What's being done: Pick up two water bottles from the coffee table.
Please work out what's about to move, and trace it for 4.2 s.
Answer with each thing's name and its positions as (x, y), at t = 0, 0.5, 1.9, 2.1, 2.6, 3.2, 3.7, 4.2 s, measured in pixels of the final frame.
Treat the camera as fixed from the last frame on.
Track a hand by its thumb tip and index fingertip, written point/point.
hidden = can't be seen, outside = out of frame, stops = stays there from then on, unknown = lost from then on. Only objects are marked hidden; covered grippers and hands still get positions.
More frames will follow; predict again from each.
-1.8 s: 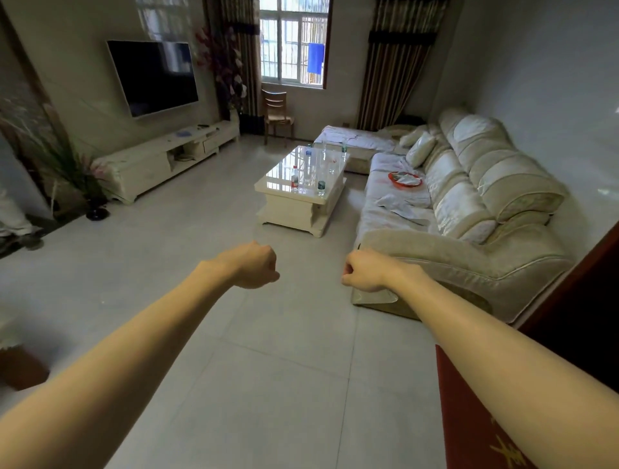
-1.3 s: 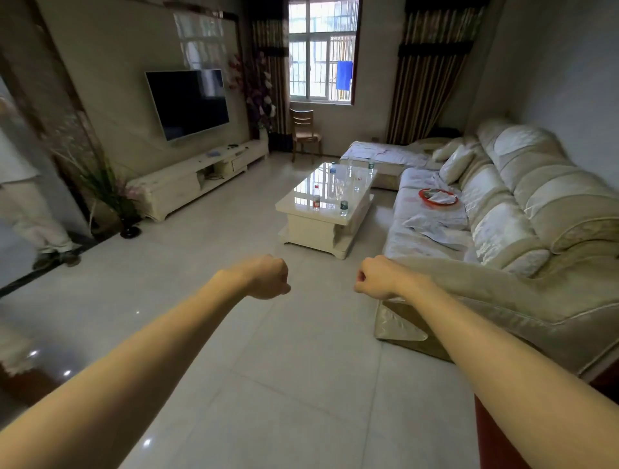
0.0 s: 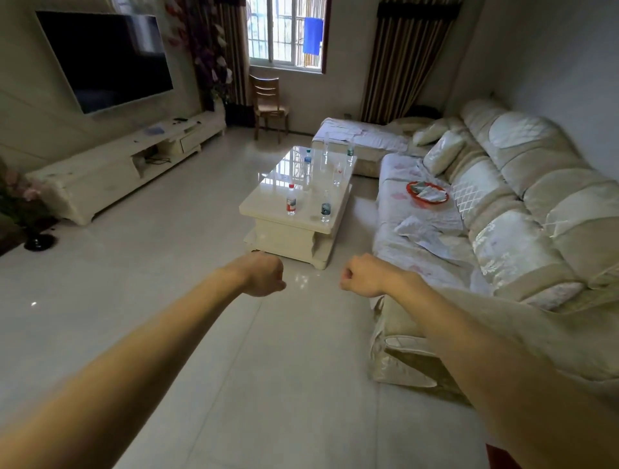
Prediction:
left hand: (286, 279)/(275, 280) (297, 215)/(288, 217) (282, 156)/(279, 160) (286, 153)/(282, 157) (299, 147)/(295, 151) (291, 148)/(288, 152) (287, 172)/(286, 175) (291, 202)/(285, 199)
right hand: (343, 283)/(354, 291) (346, 222)/(355, 221) (309, 163)/(314, 168) (312, 157)/(317, 158) (322, 154)/(327, 156) (314, 154)/(317, 159) (313, 175)/(315, 179) (320, 211)/(328, 213)

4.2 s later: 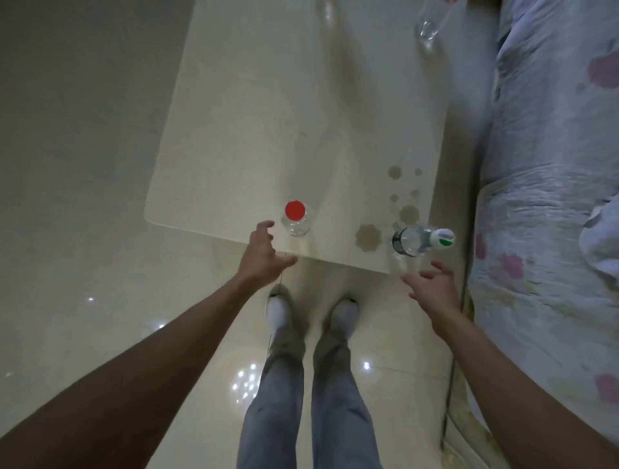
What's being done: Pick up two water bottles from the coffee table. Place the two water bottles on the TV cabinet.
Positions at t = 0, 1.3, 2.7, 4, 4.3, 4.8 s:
red-capped water bottle: (296, 219) (289, 184) hidden hidden hidden hidden
green-label water bottle with white-green cap: (418, 241) (493, 182) hidden hidden hidden hidden
left hand: (301, 261)/(274, 225) (355, 229)/(266, 145) unknown
right hand: (399, 278)/(422, 268) (428, 221)/(475, 176) unknown

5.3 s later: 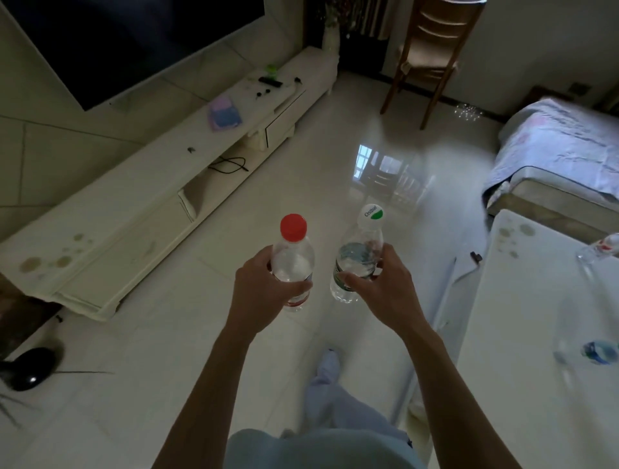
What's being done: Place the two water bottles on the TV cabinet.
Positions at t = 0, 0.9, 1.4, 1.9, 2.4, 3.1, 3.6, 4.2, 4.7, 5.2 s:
red-capped water bottle: (293, 259) (295, 117) (278, 69) (313, 41) (348, 18) outside outside outside outside outside
green-label water bottle with white-green cap: (358, 256) (341, 121) (325, 79) (354, 48) (379, 28) outside outside outside outside outside
left hand: (311, 281)/(291, 255) (310, 130)/(293, 120) (289, 83)/(279, 72) (322, 55)/(313, 44) (357, 28)/(347, 22) outside outside outside outside outside
right hand: (340, 273)/(364, 245) (327, 135)/(346, 122) (311, 90)/(332, 81) (341, 57)/(360, 51) (367, 37)/(383, 31) (359, 4)/outside outside outside outside outside

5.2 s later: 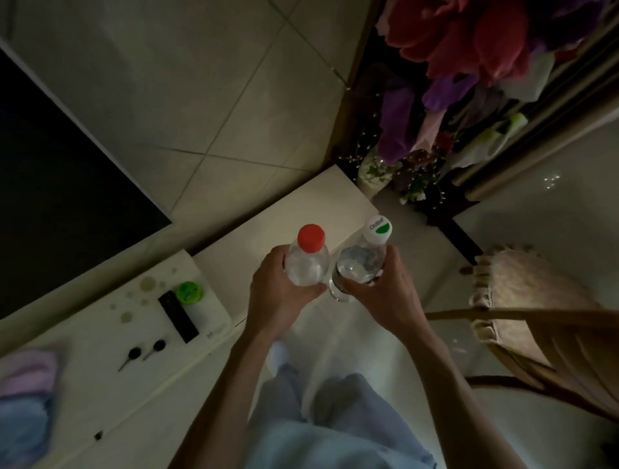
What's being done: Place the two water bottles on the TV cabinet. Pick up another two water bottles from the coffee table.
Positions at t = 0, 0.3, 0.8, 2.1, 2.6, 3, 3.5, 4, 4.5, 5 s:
red-capped water bottle: (308, 259) (291, 259) (283, 253) (282, 236) (282, 236) (282, 236) (282, 236) hidden hidden hidden
green-label water bottle with white-green cap: (360, 259) (330, 250) (307, 238) (301, 228) (301, 228) (301, 228) (301, 228) hidden hidden hidden
left hand: (330, 286)/(301, 249) (312, 272)/(285, 251) (297, 259)/(276, 249) (275, 251)/(271, 247) (322, 255)/(319, 248) (391, 322)/(387, 308) outside unknown
right hand: (337, 281)/(367, 246) (311, 271)/(333, 241) (298, 253)/(305, 234) (326, 236)/(328, 226) (351, 252)/(350, 251) (416, 348)/(414, 355) outside outside unknown

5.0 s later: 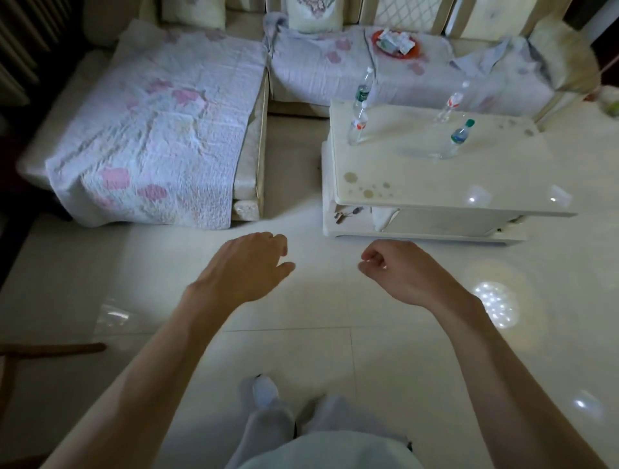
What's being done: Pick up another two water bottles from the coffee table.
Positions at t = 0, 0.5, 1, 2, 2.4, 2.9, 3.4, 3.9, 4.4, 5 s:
left hand: (297, 258)/(288, 248) (294, 191)/(285, 185) (325, 113)/(315, 114) (284, 34)/(278, 39) (297, 29)/(293, 34) (341, 17)/(336, 23) (353, 18)/(350, 25) (353, 19)/(351, 24) (343, 69)/(345, 72) (357, 90)/(367, 84)
right hand: (361, 261)/(364, 258) (344, 193)/(348, 192) (363, 122)/(365, 126) (313, 54)/(319, 62) (326, 49)/(331, 59) (357, 38)/(363, 34) (368, 36)/(371, 46) (356, 44)/(358, 54) (343, 95)/(348, 109) (352, 117)/(360, 133)

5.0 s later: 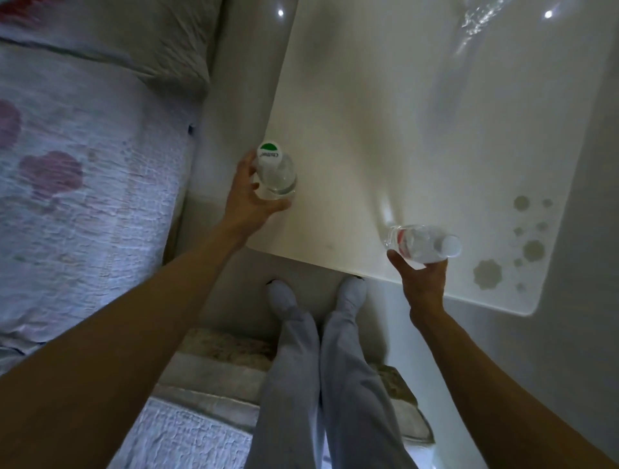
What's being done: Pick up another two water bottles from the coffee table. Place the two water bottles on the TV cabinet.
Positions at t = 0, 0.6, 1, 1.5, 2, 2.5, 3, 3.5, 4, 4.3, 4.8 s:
green-label water bottle with white-green cap: (275, 171) (307, 189) (441, 287) hidden hidden hidden hidden hidden hidden hidden hidden
white-capped water bottle with red label: (422, 244) (448, 251) outside outside hidden hidden hidden hidden hidden hidden hidden
left hand: (291, 204)/(257, 158) (336, 214)/(303, 174) (507, 367)/(439, 263) unknown
right hand: (386, 251)/(427, 240) (415, 256)/(442, 243) outside outside unknown

